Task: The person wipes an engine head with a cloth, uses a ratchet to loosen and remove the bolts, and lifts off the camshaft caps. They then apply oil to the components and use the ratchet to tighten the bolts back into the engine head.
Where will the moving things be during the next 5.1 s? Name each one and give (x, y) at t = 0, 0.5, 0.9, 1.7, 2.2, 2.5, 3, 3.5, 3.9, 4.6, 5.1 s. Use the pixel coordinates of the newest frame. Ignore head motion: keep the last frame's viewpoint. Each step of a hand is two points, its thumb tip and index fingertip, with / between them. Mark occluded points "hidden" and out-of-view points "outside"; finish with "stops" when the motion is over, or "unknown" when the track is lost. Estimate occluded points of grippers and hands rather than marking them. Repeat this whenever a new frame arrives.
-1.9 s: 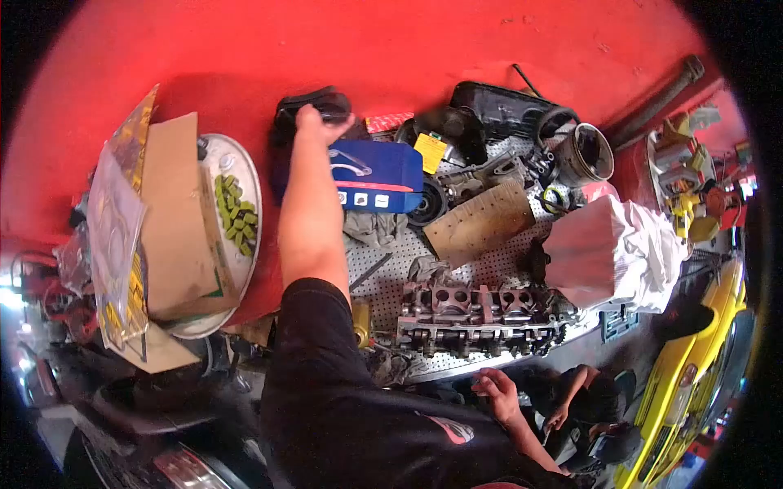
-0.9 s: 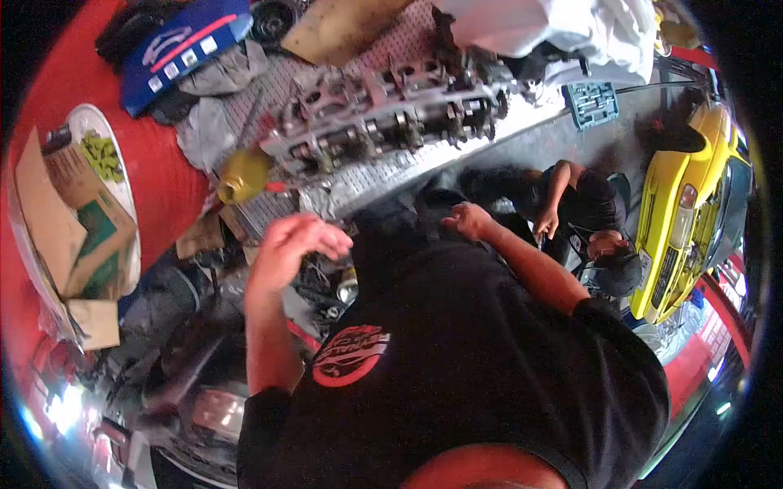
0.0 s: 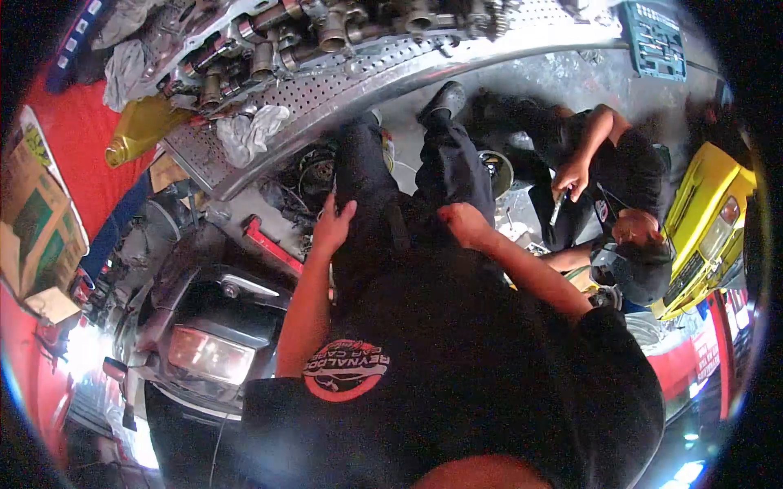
left hand: (353, 202)/(332, 192) (356, 167)/(346, 164) (373, 158)/(364, 151) (355, 168)/(349, 166) (356, 148)/(360, 140) (328, 153)/(332, 149) (365, 145)/(343, 140) (364, 136)/(342, 130) (362, 136)/(340, 129) stops
right hand: (444, 222)/(443, 219) (480, 92)/(479, 93) (439, 119)/(455, 94) (425, 94)/(436, 72) (434, 117)/(433, 109) (425, 116)/(422, 109) (422, 134)/(423, 129) (493, 79)/(510, 71) (498, 5)/(504, 1) (483, 13)/(506, 9) (479, 11)/(496, 3)

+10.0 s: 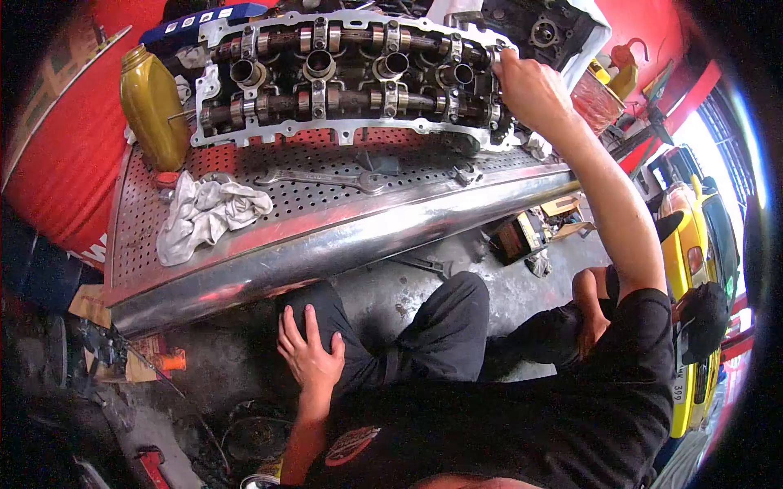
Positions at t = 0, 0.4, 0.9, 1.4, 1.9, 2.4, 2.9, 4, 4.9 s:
white cloth rag: (208, 214) (208, 214) (208, 214) (208, 214) (208, 214) (217, 209) (95, 225) (127, 234) (130, 210)
steel socket extension bar: hidden hidden hidden hidden hidden hidden (170, 230) (192, 217) (139, 247)
right hand: (500, 68)/(508, 67) (502, 68)/(507, 64) (499, 71)/(509, 70) (509, 75)/(501, 60) (507, 72)/(506, 65) (498, 84)/(506, 76) (304, 224)/(309, 189) (207, 215)/(201, 190) (131, 190)/(130, 189)

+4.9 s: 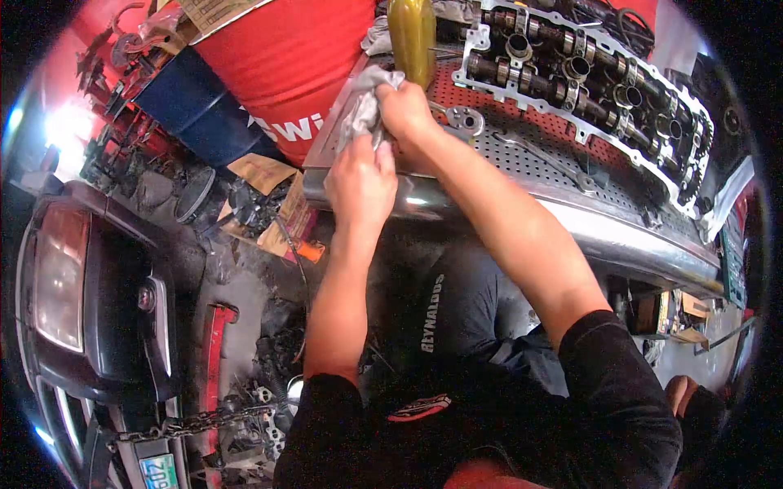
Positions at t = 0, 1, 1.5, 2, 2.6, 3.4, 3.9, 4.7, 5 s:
white cloth rag: (363, 104) (354, 127) stops
steel socket extension bar: (377, 132) (373, 235) (534, 248) (629, 253) (738, 180) hidden hidden (731, 141) hidden
small steel socket: hidden (415, 105) (571, 219) (648, 231) (730, 173) (721, 146) (716, 131) (712, 126) hidden
left hand: (378, 148)/(367, 145) (370, 262)/(374, 258) (499, 272)/(501, 272) (587, 265)/(582, 262) (724, 156)/(713, 131) unknown
right hand: (379, 87)/(375, 87) (428, 113)/(422, 115) (565, 204)/(555, 213) (641, 242)/(645, 217) (715, 189)/(730, 178) (713, 149)/(720, 139) (715, 136)/(723, 124) (703, 114)/(714, 107) (708, 130)/(711, 117)

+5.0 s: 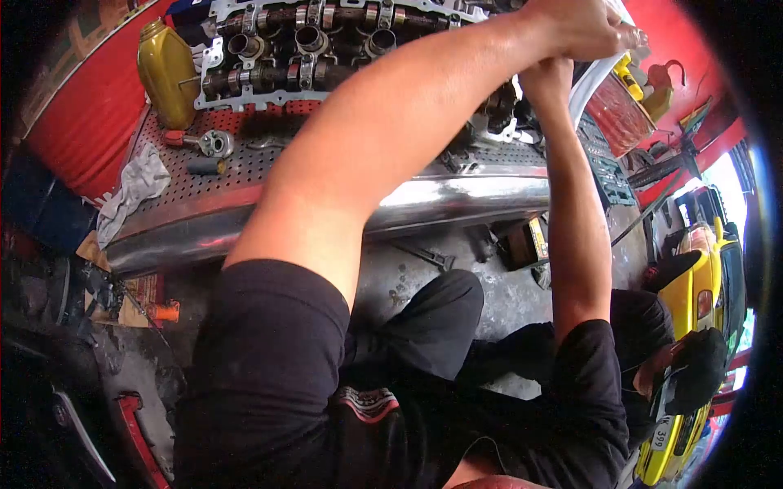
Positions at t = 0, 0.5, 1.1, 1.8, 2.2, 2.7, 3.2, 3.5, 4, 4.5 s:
left hand: (645, 37)/(612, 40) (631, 125)/(605, 122) (578, 119)/(572, 113) (580, 122)/(584, 104) (578, 132)/(573, 116) (580, 139)/(575, 117) (573, 133)/(577, 110) (579, 120)/(574, 102) (585, 120)/(578, 88) (584, 134)/(583, 105)
right hand: (516, 40)/(520, 25) (527, 64)/(531, 43) (526, 99)/(534, 75) (518, 103)/(529, 77) (522, 112)/(534, 85) (522, 112)/(537, 84) (520, 109)/(536, 80) (523, 113)/(541, 83) (516, 108)/(533, 76) (514, 105)/(532, 73)

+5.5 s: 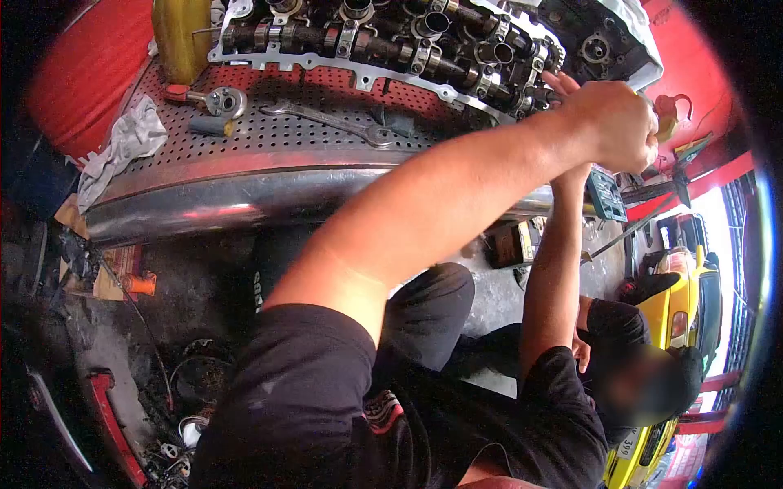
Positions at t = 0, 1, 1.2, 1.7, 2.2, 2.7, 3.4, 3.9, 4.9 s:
steel socket extension bar: hidden hidden hidden hidden (607, 204) (579, 234) (414, 258) (398, 260) (416, 250)
small steel socket: hidden hidden hidden hidden (568, 166) (540, 203) (411, 220) (383, 242) (420, 214)
red-handled ratchet: (207, 99) (207, 99) (207, 99) (207, 99) (207, 99) (205, 97) (370, 282) (362, 302) (366, 301)
left hand: (646, 152)/(637, 146) (634, 149)/(622, 148) (631, 150)/(625, 144) (637, 167)/(618, 164) (205, 84)/(210, 71) (196, 104)/(207, 89) (384, 288)/(380, 277) (375, 293)/(375, 287) (381, 282)/(377, 257)
right hand: (549, 104)/(561, 75) (548, 124)/(551, 104) (546, 126)/(550, 106) (539, 136)/(544, 118) (584, 183)/(592, 170) (549, 216)/(557, 202) (380, 274)/(398, 224) (399, 290)/(401, 231) (390, 261)/(386, 256)

